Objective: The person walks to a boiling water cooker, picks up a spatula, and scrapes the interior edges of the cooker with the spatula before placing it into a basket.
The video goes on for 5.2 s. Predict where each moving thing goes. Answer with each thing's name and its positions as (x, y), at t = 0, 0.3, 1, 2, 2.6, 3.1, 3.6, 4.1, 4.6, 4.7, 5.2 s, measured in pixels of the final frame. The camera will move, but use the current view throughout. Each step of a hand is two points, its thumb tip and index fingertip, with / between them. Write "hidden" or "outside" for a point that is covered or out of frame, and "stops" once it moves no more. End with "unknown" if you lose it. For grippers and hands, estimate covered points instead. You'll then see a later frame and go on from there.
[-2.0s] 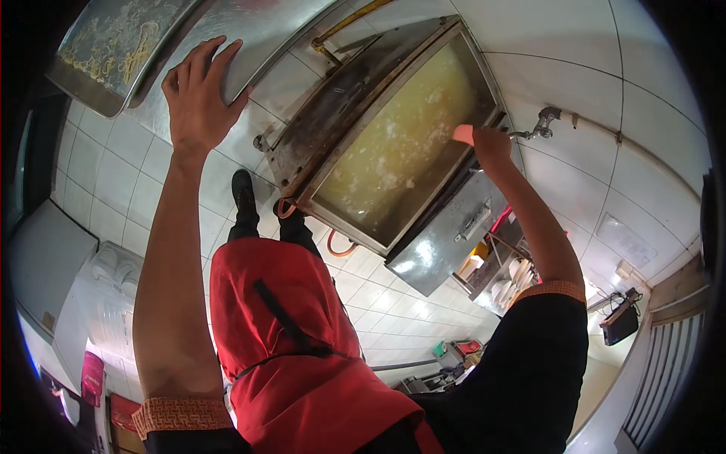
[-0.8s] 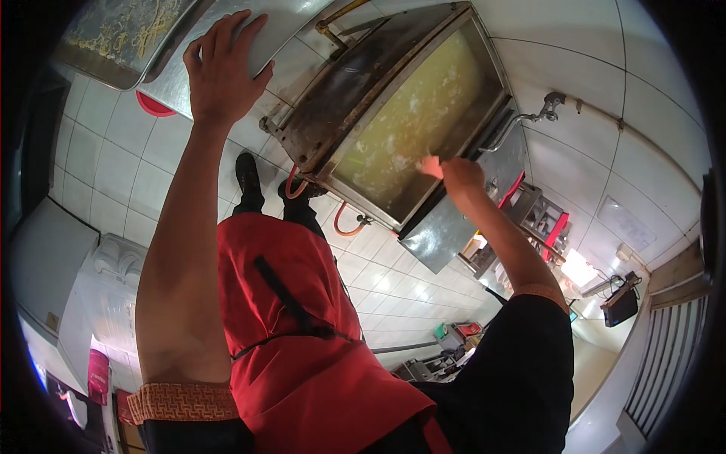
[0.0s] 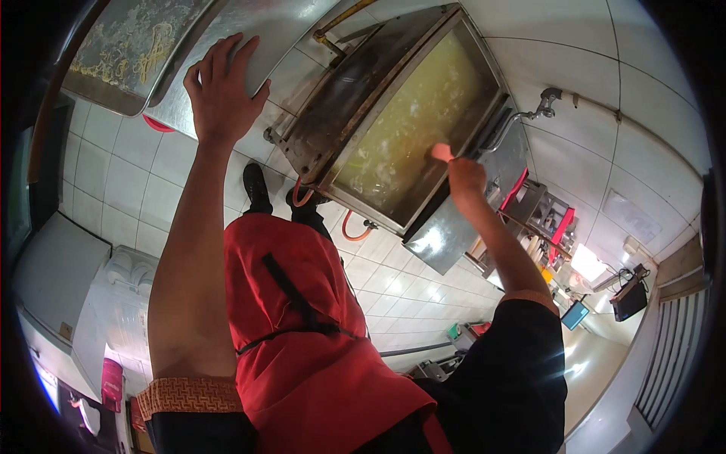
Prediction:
salmon-pink plastic spatula: (447, 157) (475, 115) (495, 78) (490, 69) (493, 80) (503, 85) (499, 91) (499, 88) (480, 118) (489, 104) (472, 136)
right hand: (456, 170)/(456, 174) (487, 120)/(486, 122) (506, 86)/(508, 88) (509, 79)/(511, 82) (509, 89)/(510, 92) (518, 94)/(518, 93) (512, 95)/(512, 95) (511, 97)/(512, 96) (498, 121)/(498, 118) (502, 115)/(502, 113) (488, 139)/(490, 140)

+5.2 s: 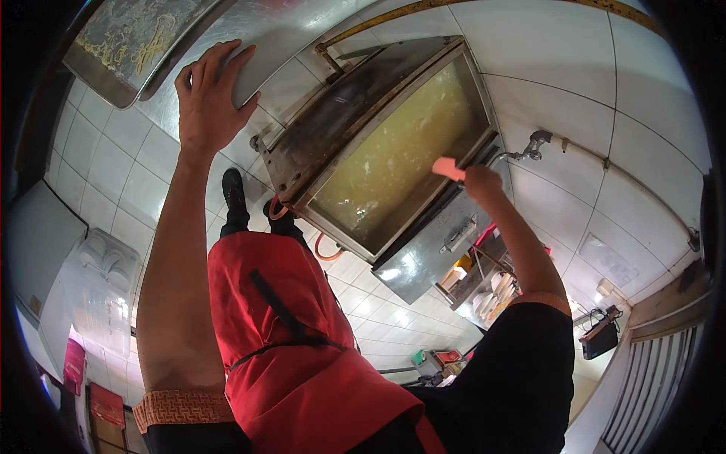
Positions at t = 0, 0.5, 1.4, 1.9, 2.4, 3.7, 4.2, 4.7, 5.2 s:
salmon-pink plastic spatula: (455, 171) (448, 173) (393, 241) (377, 247) (342, 218) (379, 254) (380, 314) (366, 92) outside
left hand: (250, 93)/(253, 48) (251, 92)/(253, 48) (261, 94)/(263, 49) (281, 100)/(272, 52) (279, 103)/(269, 54) (250, 322)/(256, 307) (214, 318)/(205, 299) (132, 266)/(119, 253) (130, 261)/(121, 244)
right hand: (470, 177)/(473, 177) (459, 191)/(459, 192) (397, 262)/(398, 273) (384, 257)/(386, 264) (353, 227)/(363, 239) (366, 269)/(369, 264) (367, 320)/(363, 317) (347, 208)/(371, 183) outside

